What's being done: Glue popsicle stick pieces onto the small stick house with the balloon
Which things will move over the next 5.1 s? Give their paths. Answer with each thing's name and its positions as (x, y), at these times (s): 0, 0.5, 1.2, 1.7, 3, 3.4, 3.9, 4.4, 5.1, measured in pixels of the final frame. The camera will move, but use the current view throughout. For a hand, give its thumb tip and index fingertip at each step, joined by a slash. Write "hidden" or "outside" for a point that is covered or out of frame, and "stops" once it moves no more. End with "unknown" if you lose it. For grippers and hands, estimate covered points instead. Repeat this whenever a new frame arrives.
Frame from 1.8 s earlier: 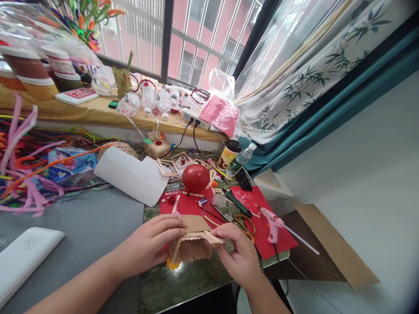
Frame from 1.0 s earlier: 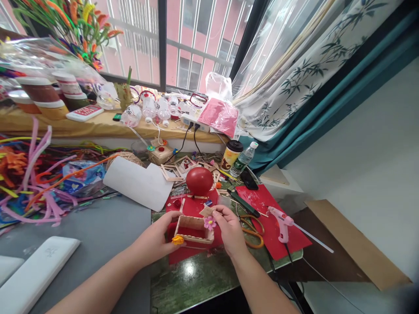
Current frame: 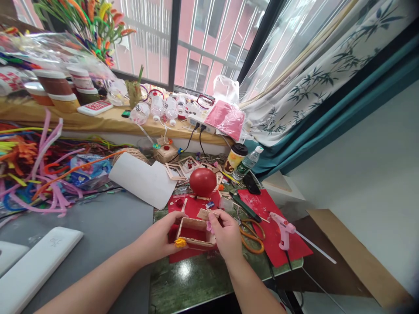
popsicle stick box with flowers: (196, 234) (196, 236) (198, 247) (196, 255) (196, 255) (198, 259) stops
small popsicle stick sign: (204, 214) (206, 216) (218, 221) (212, 228) (219, 232) (216, 243) (215, 251) (217, 240) (217, 245)
left hand: (182, 244)/(186, 218) (183, 247)/(189, 222) (183, 259)/(193, 238) (187, 269)/(199, 247) (183, 276)/(205, 237) (187, 278)/(205, 249) (186, 279)/(206, 251) (185, 274)/(203, 247) (185, 273)/(204, 248)
right hand: (210, 213)/(207, 220) (214, 215)/(212, 217) (224, 218)/(221, 219) (220, 227)/(218, 228) (227, 229)/(222, 231) (225, 242)/(218, 241) (223, 252)/(215, 249) (224, 241)/(221, 240) (224, 245)/(219, 242)

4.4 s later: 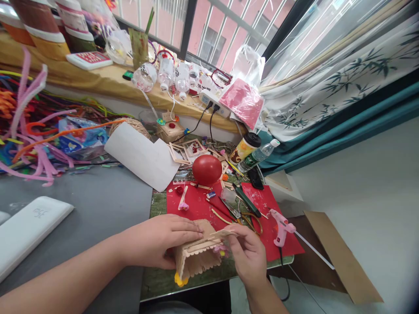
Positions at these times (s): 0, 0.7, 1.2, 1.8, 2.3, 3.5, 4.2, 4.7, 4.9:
popsicle stick box with flowers: (198, 251) (198, 252) (198, 250) (197, 250) (200, 243) (196, 226) (196, 229) (194, 234) (194, 229)
small popsicle stick sign: (221, 234) (222, 240) (215, 245) (210, 249) (217, 224) (211, 209) stops
left hand: (184, 264)/(206, 240) (183, 263)/(207, 241) (182, 263)/(205, 240) (183, 263)/(207, 239) (178, 258)/(206, 227) (178, 236)/(193, 210) (184, 245)/(192, 213) (186, 253)/(197, 219) (187, 250)/(194, 213)
right hand: (229, 236)/(225, 234) (228, 241)/(225, 238) (225, 252)/(217, 243) (224, 255)/(214, 252) (220, 224)/(218, 220) (220, 209)/(220, 216) (220, 209)/(219, 214) (217, 211)/(215, 216) (218, 216)/(215, 211)

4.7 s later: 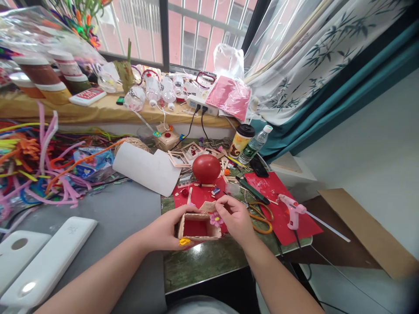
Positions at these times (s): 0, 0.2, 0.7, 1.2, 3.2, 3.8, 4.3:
popsicle stick box with flowers: (200, 228) (199, 223) (193, 214) (205, 234) (201, 232) (200, 238) (204, 241)
small popsicle stick sign: (209, 207) (210, 205) (204, 195) (220, 228) (223, 243) (225, 250) (222, 228)
pink hot glue gun: (293, 209) (293, 209) (293, 209) (293, 209) (302, 207) (273, 226) (263, 249)
left hand: (195, 245)/(201, 214) (194, 242)/(198, 210) (188, 228)/(189, 200) (199, 246)/(206, 223) (192, 241)/(202, 238) (194, 250)/(208, 247) (193, 252)/(204, 227)
right hand: (217, 204)/(217, 209) (218, 208)/(215, 205) (222, 205)/(213, 204) (247, 226)/(231, 211) (291, 208)/(291, 211) (266, 242)/(258, 234) (257, 257)/(253, 255)

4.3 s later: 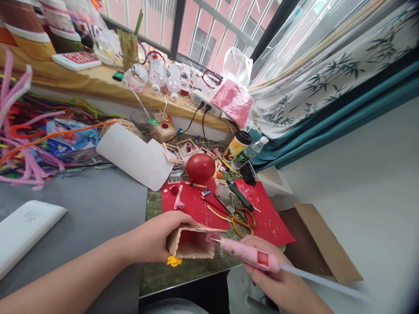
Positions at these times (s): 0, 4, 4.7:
popsicle stick box with flowers: (192, 242) (188, 248) (191, 226)
small popsicle stick sign: (213, 230) (211, 233) (207, 208)
pink hot glue gun: (251, 255) hidden (276, 209)
left hand: (179, 253)/(195, 228) (178, 262)/(193, 232) (180, 239)/(188, 211)

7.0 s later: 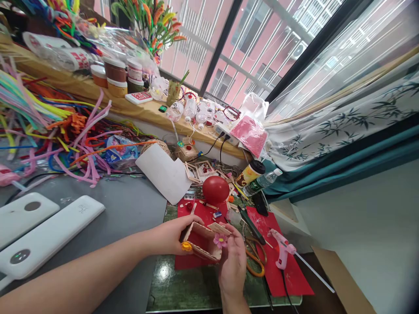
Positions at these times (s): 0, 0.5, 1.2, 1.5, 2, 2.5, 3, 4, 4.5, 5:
popsicle stick box with flowers: (203, 242) (203, 241) (206, 237) (205, 237) (205, 238) (206, 243) (207, 243) (205, 225) stops
small popsicle stick sign: (219, 229) (220, 229) (218, 222) (216, 221) (218, 223) (219, 233) (220, 233) (218, 214) stops
left hand: (192, 252)/(204, 229) (187, 250)/(201, 217) (192, 249)/(202, 224) (193, 248)/(201, 223) (190, 248)/(200, 226) (191, 250)/(207, 232) (192, 249)/(209, 230) (192, 234)/(200, 211) (183, 216)/(193, 207) (192, 207)/(191, 211)
right hand: (230, 235)/(227, 226) (207, 257)/(221, 235) (226, 222)/(219, 219) (225, 221)/(218, 222) (227, 227)/(220, 223) (230, 233)/(220, 232) (230, 233)/(219, 234) (224, 226)/(223, 216) (236, 228)/(231, 221) (225, 195)/(235, 185)

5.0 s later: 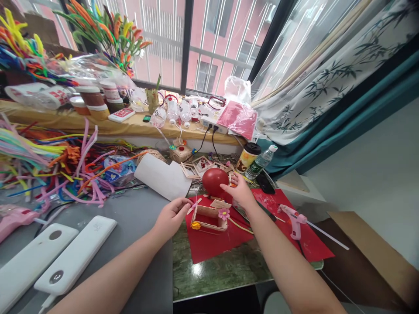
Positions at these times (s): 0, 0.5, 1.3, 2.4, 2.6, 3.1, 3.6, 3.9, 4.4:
popsicle stick box with flowers: (209, 218) (209, 218) (209, 218) (213, 216) (213, 217) (217, 216) (226, 215) stops
red balloon: (215, 181) (234, 161) (193, 188) (185, 179) (176, 191) (186, 189) (176, 195) (158, 201) (158, 227)
left hand: (191, 203)/(193, 207) (185, 200)/(187, 204) (191, 203)/(191, 199) (194, 198)/(193, 199) (200, 201)/(199, 197) (204, 204)/(202, 202) (202, 205)/(202, 199) (192, 207)/(192, 206) unknown
right hand: (222, 184)/(232, 172) (240, 169)/(246, 161) (232, 226)/(238, 209) (218, 228)/(228, 211) (217, 227)/(227, 211) (221, 230)/(234, 215) (201, 227)/(197, 209) (194, 226)/(197, 210) (193, 223)/(193, 224)

